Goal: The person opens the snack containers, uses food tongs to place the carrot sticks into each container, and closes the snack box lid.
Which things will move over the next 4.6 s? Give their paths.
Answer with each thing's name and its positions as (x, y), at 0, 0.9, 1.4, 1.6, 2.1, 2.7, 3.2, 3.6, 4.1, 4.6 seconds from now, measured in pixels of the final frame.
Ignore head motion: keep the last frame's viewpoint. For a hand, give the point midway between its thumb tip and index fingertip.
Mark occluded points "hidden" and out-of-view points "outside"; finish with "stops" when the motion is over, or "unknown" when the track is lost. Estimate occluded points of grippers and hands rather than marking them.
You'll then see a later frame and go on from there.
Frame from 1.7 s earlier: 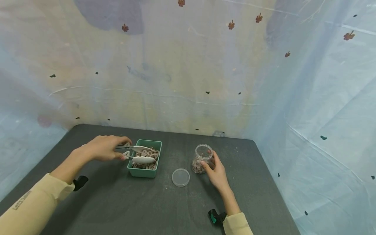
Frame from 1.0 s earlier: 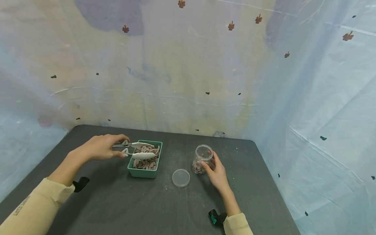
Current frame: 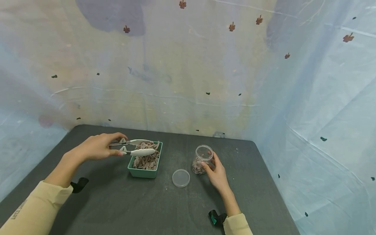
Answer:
white-tipped metal food tongs: (130, 148) (133, 145) (139, 142) (143, 141) (153, 139) (169, 139) (181, 141) (188, 142) (190, 143) (191, 146)
bunch of pale brown snack sticks: (147, 146) (150, 143) (156, 141) (160, 140) (171, 138) (187, 138) (198, 141) (204, 143) (206, 145) (204, 147)
left hand: (124, 147) (125, 144) (132, 142) (136, 141) (146, 138) (162, 138) (176, 139) (184, 140) (185, 141) (186, 143)

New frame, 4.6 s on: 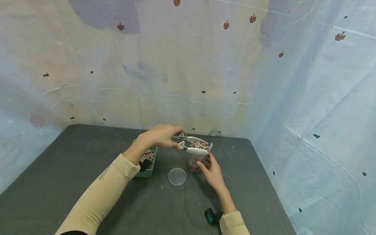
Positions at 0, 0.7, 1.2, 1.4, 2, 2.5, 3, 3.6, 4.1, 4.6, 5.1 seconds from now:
white-tipped metal food tongs: (187, 144) (186, 145) (186, 145) (185, 144) (187, 144) (187, 145) (184, 143) (179, 143) (168, 140) (141, 144) (127, 150)
bunch of pale brown snack sticks: (200, 146) (198, 147) (198, 148) (199, 156) (199, 156) (199, 156) (199, 156) (199, 156) (199, 156) (199, 156) hidden
left hand: (182, 142) (181, 144) (180, 143) (180, 142) (181, 144) (182, 144) (180, 143) (175, 142) (162, 140) (135, 144) (120, 150)

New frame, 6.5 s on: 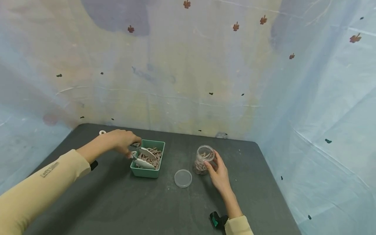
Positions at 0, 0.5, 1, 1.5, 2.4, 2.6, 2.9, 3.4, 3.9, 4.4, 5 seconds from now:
white-tipped metal food tongs: (138, 155) (137, 156) (136, 155) (134, 153) (133, 147) (137, 144) (144, 142) (162, 139) (175, 140) (185, 143) (187, 144)
bunch of pale brown snack sticks: hidden hidden (147, 158) (148, 155) (150, 148) (154, 146) (162, 142) (179, 140) (193, 142) (203, 146) (206, 151)
few pale brown snack sticks: hidden hidden hidden hidden hidden hidden hidden hidden hidden (194, 160) (196, 179)
left hand: (134, 153) (132, 154) (131, 155) (129, 153) (126, 147) (131, 145) (138, 142) (155, 139) (170, 140) (180, 142) (182, 143)

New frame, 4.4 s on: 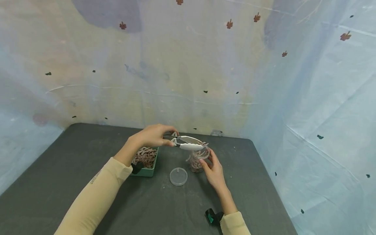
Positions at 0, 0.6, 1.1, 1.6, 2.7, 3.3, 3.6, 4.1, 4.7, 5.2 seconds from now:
white-tipped metal food tongs: (180, 142) (182, 143) (180, 143) (162, 142) (130, 150) (135, 151) (135, 150) (133, 156) stops
bunch of pale brown snack sticks: (199, 144) (201, 149) (200, 154) (200, 154) hidden hidden hidden hidden hidden hidden
few pale brown snack sticks: (189, 159) (191, 177) stops
left hand: (175, 141) (177, 142) (175, 142) (156, 142) (125, 148) (132, 147) (132, 148) (129, 153) (128, 155) (126, 157)

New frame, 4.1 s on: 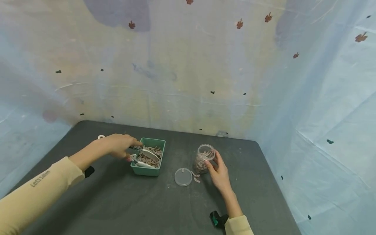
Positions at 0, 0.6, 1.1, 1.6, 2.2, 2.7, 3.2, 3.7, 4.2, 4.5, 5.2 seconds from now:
white-tipped metal food tongs: (139, 155) (138, 156) (136, 156) (136, 155) (132, 152) (132, 150) (136, 146) (148, 145) (165, 144) (175, 145) (187, 145)
bunch of pale brown snack sticks: hidden hidden (148, 160) (148, 158) (149, 153) (151, 151) (156, 147) (168, 146) (185, 145) (195, 147) (207, 150)
left hand: (135, 152) (134, 154) (132, 156) (131, 155) (125, 152) (124, 150) (128, 147) (141, 146) (158, 144) (169, 145) (183, 144)

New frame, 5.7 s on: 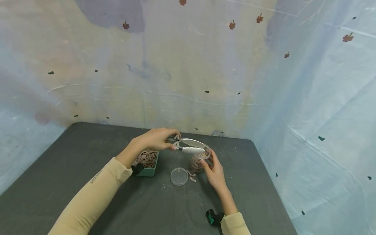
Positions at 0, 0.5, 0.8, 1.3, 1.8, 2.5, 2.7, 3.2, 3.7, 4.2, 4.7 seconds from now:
white-tipped metal food tongs: (182, 145) (167, 142) (152, 142) (135, 144) (136, 148) (138, 150) (138, 150) (137, 152) (138, 152) (135, 152) (134, 148)
left hand: (177, 144) (161, 143) (146, 141) (129, 143) (132, 145) (134, 147) (135, 148) (133, 152) (133, 153) (130, 152) (127, 149)

